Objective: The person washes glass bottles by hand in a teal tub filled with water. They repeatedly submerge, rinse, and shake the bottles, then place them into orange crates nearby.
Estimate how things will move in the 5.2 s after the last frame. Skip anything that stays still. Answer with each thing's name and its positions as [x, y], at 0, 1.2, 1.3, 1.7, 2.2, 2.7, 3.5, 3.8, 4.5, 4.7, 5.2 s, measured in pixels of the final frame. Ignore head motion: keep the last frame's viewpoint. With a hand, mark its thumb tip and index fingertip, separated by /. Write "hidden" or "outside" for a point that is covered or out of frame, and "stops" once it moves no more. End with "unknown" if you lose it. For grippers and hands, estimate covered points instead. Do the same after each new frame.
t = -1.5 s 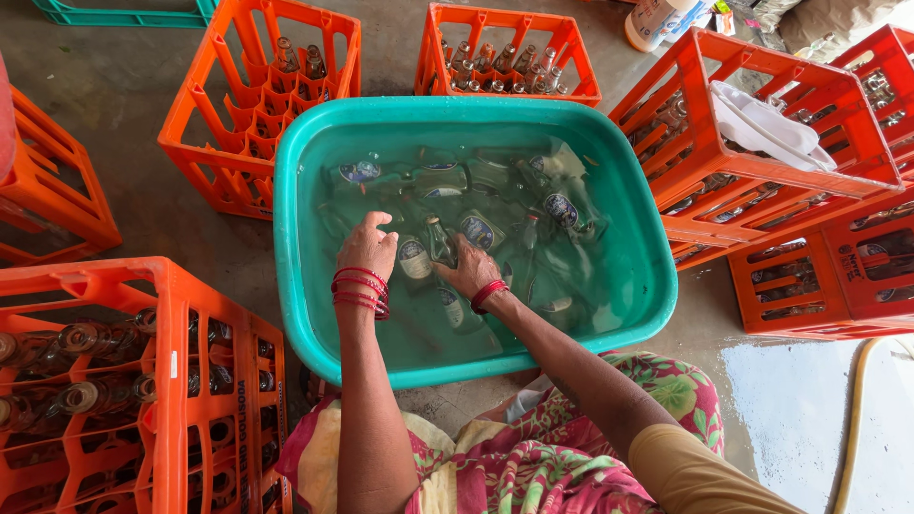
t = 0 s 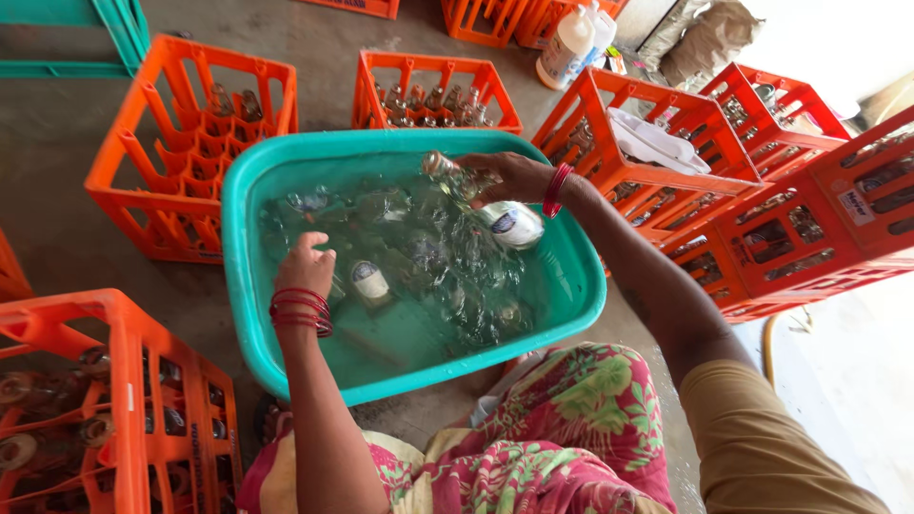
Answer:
clear glass bottle with blue and white label: [490, 204] [542, 218] [529, 212] [431, 221] [406, 215] [417, 217] [400, 261] [397, 268] [385, 280] stops
left hand: [332, 251]/[322, 237] [332, 252]/[322, 237] [344, 250]/[332, 235] [432, 269]/[439, 231] [418, 256]/[381, 221] [423, 260]/[390, 221] [346, 262]/[347, 245] [326, 250]/[316, 229] [344, 267]/[351, 247] [359, 271]/[355, 258] [374, 270]/[368, 263]
right hand: [474, 210]/[452, 164] [527, 233]/[494, 202] [512, 226]/[480, 190] [451, 206]/[420, 166] [513, 143]/[541, 117] [441, 199]/[455, 159] [394, 282]/[398, 256] [391, 293]/[400, 264] [393, 304]/[381, 264] stops

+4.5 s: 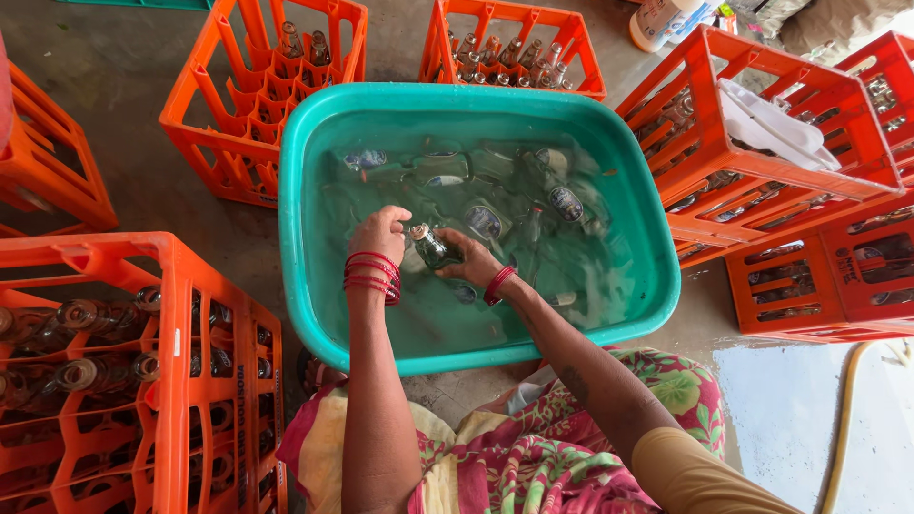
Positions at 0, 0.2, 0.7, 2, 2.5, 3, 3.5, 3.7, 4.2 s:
clear glass bottle with blue and white label: [434, 250] [431, 249] [438, 252] [423, 255] [443, 245] [453, 238] [444, 237] [441, 240] [423, 246]
left hand: [395, 232]/[404, 212] [410, 239]/[407, 224] [426, 241]/[420, 232] [403, 236]/[405, 228] [453, 248]/[447, 220] [477, 243]/[476, 211] [447, 218]/[443, 208] [435, 223]/[429, 213] [399, 242]/[406, 215]
right hand: [439, 276]/[432, 233] [437, 276]/[427, 239] [435, 276]/[428, 236] [433, 277]/[428, 239] [429, 258]/[439, 218] [436, 253]/[448, 215] [421, 256]/[445, 224] [424, 256]/[442, 221] [426, 267]/[438, 231]

